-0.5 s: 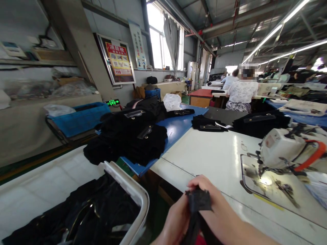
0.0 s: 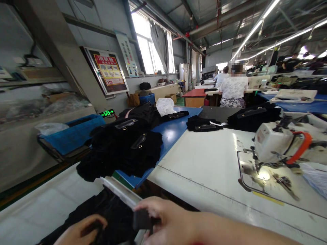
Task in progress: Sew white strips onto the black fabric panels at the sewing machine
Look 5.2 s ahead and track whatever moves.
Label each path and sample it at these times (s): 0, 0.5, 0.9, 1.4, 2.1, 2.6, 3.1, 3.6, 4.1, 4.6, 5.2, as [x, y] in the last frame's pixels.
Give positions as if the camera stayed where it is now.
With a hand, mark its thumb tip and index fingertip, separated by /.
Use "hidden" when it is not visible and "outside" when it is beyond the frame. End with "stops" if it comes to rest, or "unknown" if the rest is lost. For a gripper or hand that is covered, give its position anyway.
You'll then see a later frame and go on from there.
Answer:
black fabric panel with gold ring: [139, 144] [139, 144] [139, 144] [182, 154] [206, 164] [211, 162] [222, 163] [226, 162] [227, 162] [227, 163] [223, 163]
white label strip: hidden hidden hidden hidden hidden hidden outside [254, 176] [256, 173] [252, 164] [256, 172]
right hand: outside/[130, 223] [191, 225]/[177, 212] [219, 209]/[210, 206] [242, 191]/[235, 190] outside/[322, 181] outside outside [267, 179]/[263, 173] [254, 172]/[255, 171] [268, 178]/[260, 173] [261, 192]/[255, 187]

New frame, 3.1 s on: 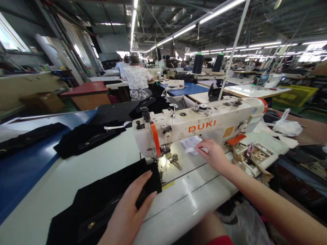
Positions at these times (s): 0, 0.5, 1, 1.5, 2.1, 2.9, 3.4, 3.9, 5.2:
black fabric panel with gold ring: [105, 208] [103, 210] [99, 214] [103, 210] [103, 210] [104, 209] [104, 208] [109, 201] [111, 191]
white label strip: [198, 148] [148, 192] [153, 182] [147, 174] [155, 177] [155, 178] [156, 178] [156, 170] [155, 165]
left hand: [152, 193]/[150, 174] [146, 192]/[149, 187] [145, 193]/[151, 181] [141, 182]/[147, 178] [148, 183]/[156, 180] [149, 184]/[157, 180] [152, 185]/[157, 180] [155, 184]/[158, 172] [156, 173]/[157, 163]
right hand: [196, 149]/[194, 152] [157, 186]/[155, 179] [150, 182]/[152, 178] [161, 179]/[156, 177] [160, 199]/[156, 195] [161, 200]/[156, 195] [161, 186]/[158, 186] [161, 175]/[161, 175] [162, 170]/[163, 171]

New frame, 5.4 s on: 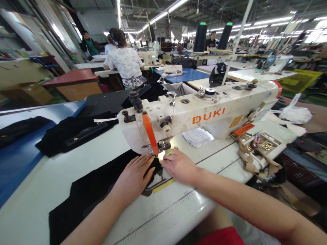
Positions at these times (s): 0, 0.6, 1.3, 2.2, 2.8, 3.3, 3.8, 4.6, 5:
black fabric panel with gold ring: [104, 195] hidden hidden [80, 134] stops
white label strip: [155, 157] [140, 139] [122, 117] stops
black fabric panel with gold ring: hidden hidden hidden hidden outside [83, 221] [96, 209] [87, 225] [87, 225]
white label strip: hidden hidden hidden hidden hidden hidden hidden [161, 189] [145, 197]
right hand: [163, 166]/[163, 168] [162, 180]/[158, 183] [162, 177]/[157, 182] [162, 187]/[157, 188] [161, 182]/[159, 186] [174, 165]/[168, 166] [202, 142]/[202, 144] [165, 194]/[161, 191] [156, 188]/[152, 179]

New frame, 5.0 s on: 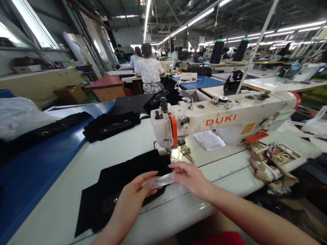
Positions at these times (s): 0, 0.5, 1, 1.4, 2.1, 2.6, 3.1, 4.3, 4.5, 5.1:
black fabric panel with gold ring: [122, 191] [122, 191] [126, 188] [127, 185] [128, 183] [128, 184] [127, 184] [127, 185] [126, 186] [129, 180]
white label strip: [161, 181] [169, 173] [162, 161] [167, 164] [170, 163] [169, 163] [169, 164] [170, 165] [169, 165] [170, 156]
left hand: [156, 180]/[156, 174] [162, 181]/[168, 173] [159, 165]/[164, 163] [164, 168]/[168, 167] [165, 170]/[172, 166] [165, 170]/[172, 167] [165, 170]/[171, 167] [167, 172]/[172, 169] [167, 178]/[171, 168] [168, 168]/[172, 159]
right hand: [170, 175]/[167, 168] [162, 168]/[166, 168] [177, 172]/[171, 171] [175, 185]/[171, 182] [177, 186]/[171, 183] [176, 186]/[172, 183] [177, 184]/[174, 185] [174, 170]/[172, 170] [174, 169]/[173, 170] [175, 161]/[174, 162]

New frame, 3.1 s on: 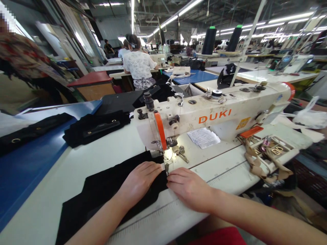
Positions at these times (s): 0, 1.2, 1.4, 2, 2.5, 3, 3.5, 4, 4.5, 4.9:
black fabric panel with gold ring: [112, 195] [113, 196] [112, 197] [116, 189] [116, 185] [115, 184] [110, 190] [93, 220] [92, 163] [92, 132]
white label strip: [162, 167] [162, 167] [162, 167] [163, 157] [162, 157] [162, 155] [157, 159] [136, 188] [123, 147] [115, 121]
left hand: [157, 174]/[164, 170] [159, 177]/[165, 172] [159, 182]/[164, 171] [161, 171]/[165, 160] [161, 170]/[165, 160] [161, 168]/[164, 157] [157, 174]/[161, 162] outside/[118, 214] unknown
right hand: [171, 189]/[167, 189] [167, 172]/[166, 172] [167, 171]/[167, 172] [168, 162]/[167, 163] [168, 162]/[168, 163] [168, 162]/[168, 163] [170, 163]/[169, 165] [170, 176]/[166, 179] [169, 175]/[165, 179] [170, 178]/[165, 182]

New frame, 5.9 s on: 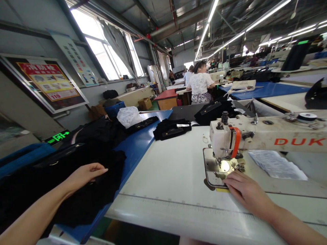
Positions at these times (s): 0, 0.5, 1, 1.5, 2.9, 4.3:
black fabric panel with gold ring: [92, 180] [95, 177] [178, 177] [182, 173] stops
white label strip: hidden hidden hidden hidden [212, 179] [219, 172]
left hand: [111, 167]/[105, 173] [117, 149]/[112, 150] [196, 167]/[195, 160] [203, 182]/[207, 168] [209, 176]/[207, 172] [213, 174]/[220, 176]
right hand: [229, 184]/[222, 186] [228, 184]/[223, 186] [233, 182]/[229, 185] [286, 171]/[283, 169] [220, 179]/[217, 172] [226, 196]/[221, 191]

